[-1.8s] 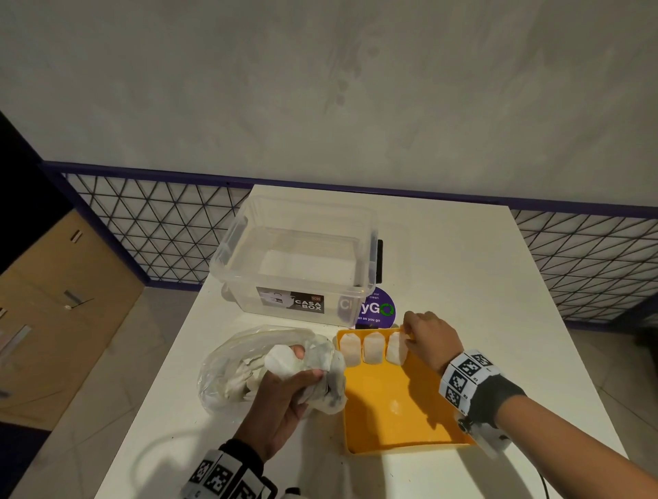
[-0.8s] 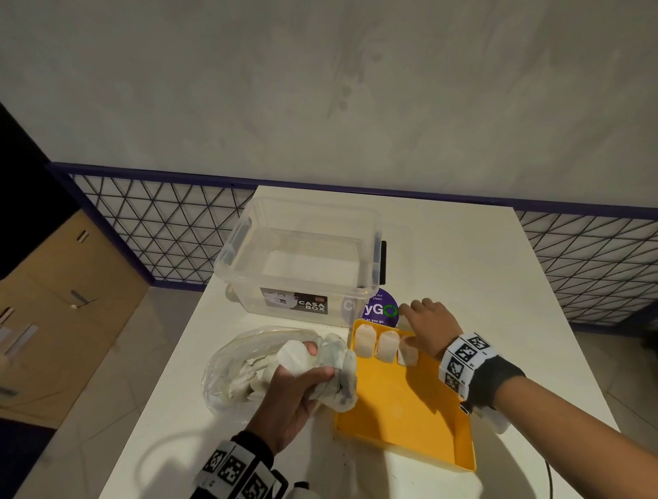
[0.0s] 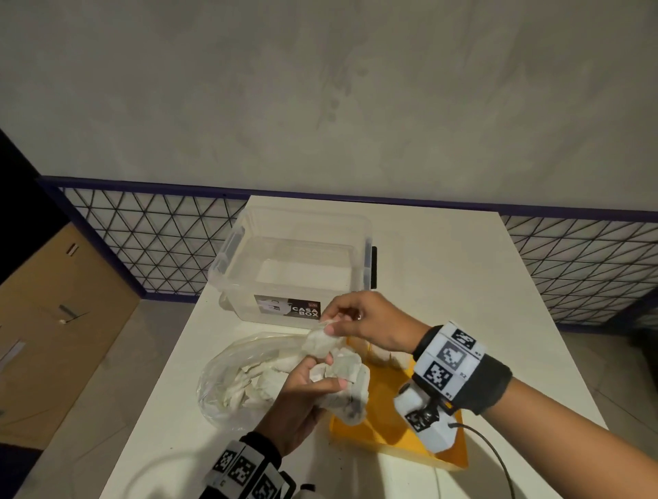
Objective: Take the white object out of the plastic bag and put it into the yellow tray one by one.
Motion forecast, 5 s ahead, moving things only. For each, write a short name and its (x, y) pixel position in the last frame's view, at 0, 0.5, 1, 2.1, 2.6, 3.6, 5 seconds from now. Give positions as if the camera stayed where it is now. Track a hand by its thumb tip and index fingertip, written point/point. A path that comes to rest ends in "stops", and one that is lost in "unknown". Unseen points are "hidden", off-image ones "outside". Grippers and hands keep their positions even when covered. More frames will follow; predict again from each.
bunch of white sachets: (344, 384) (357, 416) (356, 418) (362, 398) (355, 398) (332, 388) (348, 405)
white sachet: (323, 341) (429, 359) (422, 360) hidden (420, 350) stops
white sachet: hidden hidden hidden hidden (345, 369) (323, 349) (440, 352)
left hand: (350, 391)/(345, 365) (361, 423)/(353, 401) (359, 429)/(353, 402) (368, 399)/(356, 380) (359, 397)/(351, 368) (329, 380)/(337, 363) (355, 398)/(355, 371)
right hand: (325, 331)/(320, 323) (433, 344)/(428, 341) (423, 341)/(419, 340) (369, 356)/(363, 348) (346, 353)/(343, 350) (335, 344)/(328, 324) (438, 352)/(443, 344)

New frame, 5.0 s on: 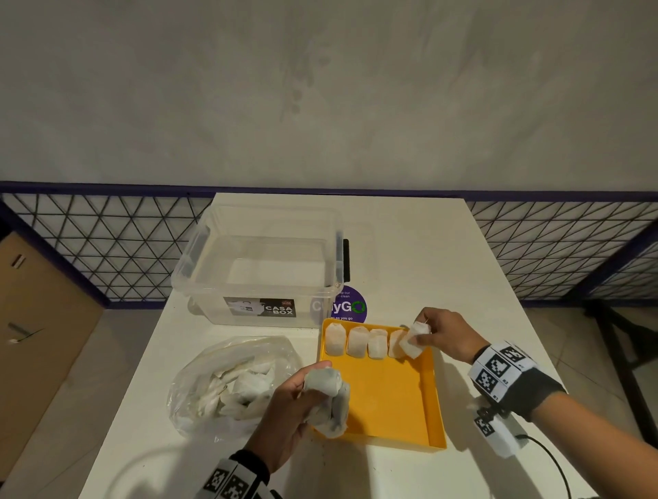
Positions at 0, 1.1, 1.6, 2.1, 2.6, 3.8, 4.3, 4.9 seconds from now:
bunch of white sachets: (327, 401) (326, 400) (327, 400) (327, 392) (319, 392) (311, 413) stops
white sachet: hidden hidden hidden (318, 368) (315, 363) (345, 342) (332, 354) (329, 352)
left hand: (333, 394)/(332, 367) (325, 392)/(332, 368) (326, 391)/(332, 370) (330, 385)/(331, 355) (323, 385)/(322, 359) (318, 410)/(317, 390) (314, 402)/(312, 381) (311, 404)/(314, 376)
right hand: (413, 339)/(417, 331) (421, 357)/(414, 342) (425, 355)/(416, 338) (317, 370)/(311, 349) (316, 354)/(312, 350) (345, 326)/(335, 324) (332, 338)/(329, 336) (326, 335)/(327, 330)

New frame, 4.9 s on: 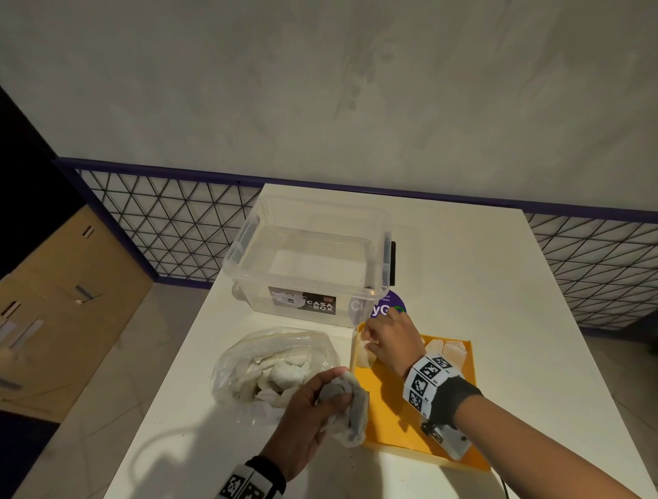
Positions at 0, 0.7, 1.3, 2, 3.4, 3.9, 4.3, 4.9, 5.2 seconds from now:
bunch of white sachets: (345, 408) (339, 392) (331, 388) (333, 392) (326, 397) (319, 387) (303, 385) (305, 389) (305, 394)
white sachet: hidden (337, 370) (339, 359) (343, 350) (390, 361) stops
white sachet: hidden hidden hidden hidden hidden (326, 365) (314, 357) (315, 343) (307, 363)
left hand: (347, 405)/(351, 378) (345, 390)/(339, 351) (335, 380)/(328, 355) (341, 375)/(341, 354) (329, 383)/(333, 356) (321, 371)/(322, 346) (299, 364)/(292, 338) (300, 369)/(297, 344) (313, 380)/(305, 347)
right hand: (365, 337)/(366, 332) (339, 353)/(342, 355) (351, 341)/(341, 329) (338, 332)/(334, 325) (392, 341)/(388, 331) (330, 360)/(333, 348) (314, 356)/(314, 341) (307, 335)/(311, 330) (294, 344)/(302, 329)

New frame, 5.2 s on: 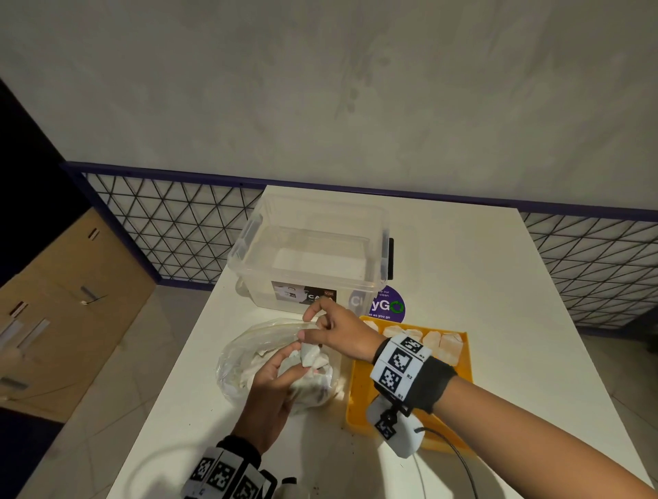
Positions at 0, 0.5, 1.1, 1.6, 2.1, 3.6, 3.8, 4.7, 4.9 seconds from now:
white sachet: (309, 351) (311, 358) (300, 355) (302, 341) (330, 330) (364, 371) (361, 374) (388, 351) hidden
left hand: (315, 367)/(307, 337) (303, 367)/(305, 355) (290, 349)/(289, 332) (288, 355)/(287, 335) (290, 364)/(296, 340) (306, 358)/(309, 335) (300, 362)/(303, 339) (309, 369)/(313, 342) (306, 367)/(315, 344)
right hand: (297, 333)/(304, 319) (308, 370)/(302, 334) (297, 348)/(310, 348) (306, 337)/(309, 328) (334, 325)/(329, 314) (350, 331)/(343, 338) (380, 378)/(369, 380) (388, 346)/(385, 330) (386, 342)/(383, 328)

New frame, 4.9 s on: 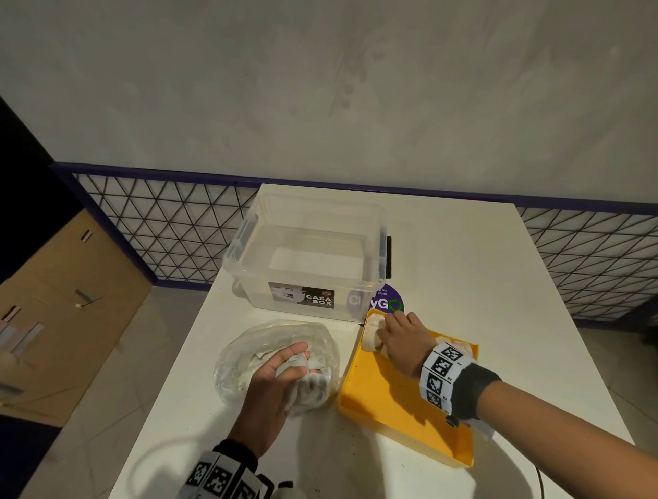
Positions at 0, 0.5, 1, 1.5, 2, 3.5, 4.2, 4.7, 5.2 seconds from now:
bunch of white sachets: (307, 382) (309, 381) (308, 378) (311, 384) (325, 407) (342, 436) (336, 382) (319, 376) (328, 379)
white sachet: hidden hidden (315, 354) (325, 339) (385, 328) (432, 355) hidden hidden hidden
white sachet: hidden hidden hidden hidden hidden hidden (345, 359) (355, 338) (347, 344)
left hand: (305, 369)/(313, 346) (307, 365)/(312, 339) (308, 362)/(307, 338) (309, 352)/(319, 346) (347, 390)/(354, 382) (360, 416)/(370, 420) (351, 365)/(342, 309) (324, 352)/(326, 320) (341, 343)/(343, 351)
right hand: (385, 342)/(382, 327) (365, 336)/(357, 327) (312, 355)/(308, 343) (325, 325)/(324, 324) (398, 320)/(391, 311) (433, 333)/(432, 329) (356, 360)/(343, 350) (365, 335)/(362, 333) (351, 340)/(350, 330)

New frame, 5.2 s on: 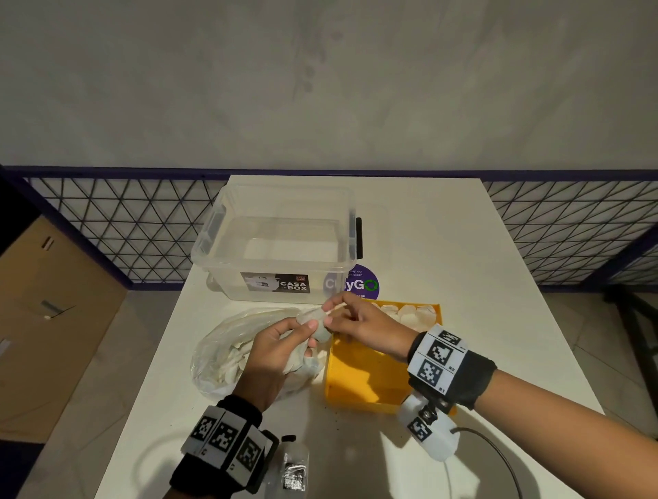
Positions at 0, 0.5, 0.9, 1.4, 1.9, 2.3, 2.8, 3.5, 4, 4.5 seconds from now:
bunch of white sachets: (303, 360) (311, 371) (311, 373) (311, 374) (304, 360) (301, 366) (304, 367) (291, 362) stops
white sachet: (317, 323) (405, 306) (418, 343) (420, 333) stops
white sachet: hidden hidden hidden hidden (304, 352) (286, 348) (297, 334) (341, 337) (342, 332) hidden
left hand: (314, 324)/(317, 332) (323, 333)/(330, 333) (324, 335)/(330, 340) (318, 337)/(330, 338) (293, 324)/(306, 316) (296, 331)/(310, 328) (285, 320)/(315, 330) (288, 354)/(285, 324) (286, 346)/(288, 322) (282, 329)/(294, 317)
right hand: (324, 320)/(322, 311) (411, 294)/(405, 291) (423, 327)/(422, 320) (447, 343)/(441, 324) (305, 355)/(297, 332) (288, 347)/(286, 340) (299, 321)/(303, 319) (349, 325)/(345, 320) (340, 310)/(341, 298) (287, 342)/(284, 337)

